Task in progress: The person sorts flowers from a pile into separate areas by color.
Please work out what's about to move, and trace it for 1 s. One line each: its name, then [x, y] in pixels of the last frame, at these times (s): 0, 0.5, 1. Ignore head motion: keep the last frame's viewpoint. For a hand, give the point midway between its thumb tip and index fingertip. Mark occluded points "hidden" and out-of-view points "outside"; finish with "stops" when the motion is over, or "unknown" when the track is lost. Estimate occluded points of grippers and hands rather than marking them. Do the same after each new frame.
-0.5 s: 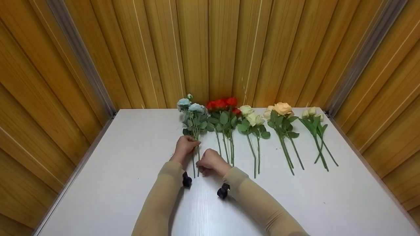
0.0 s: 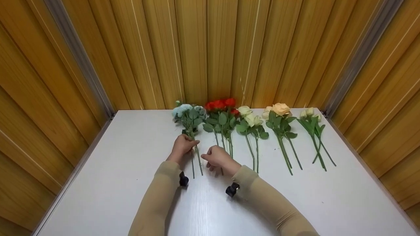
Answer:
right hand: [208, 161] [220, 157] [235, 144]

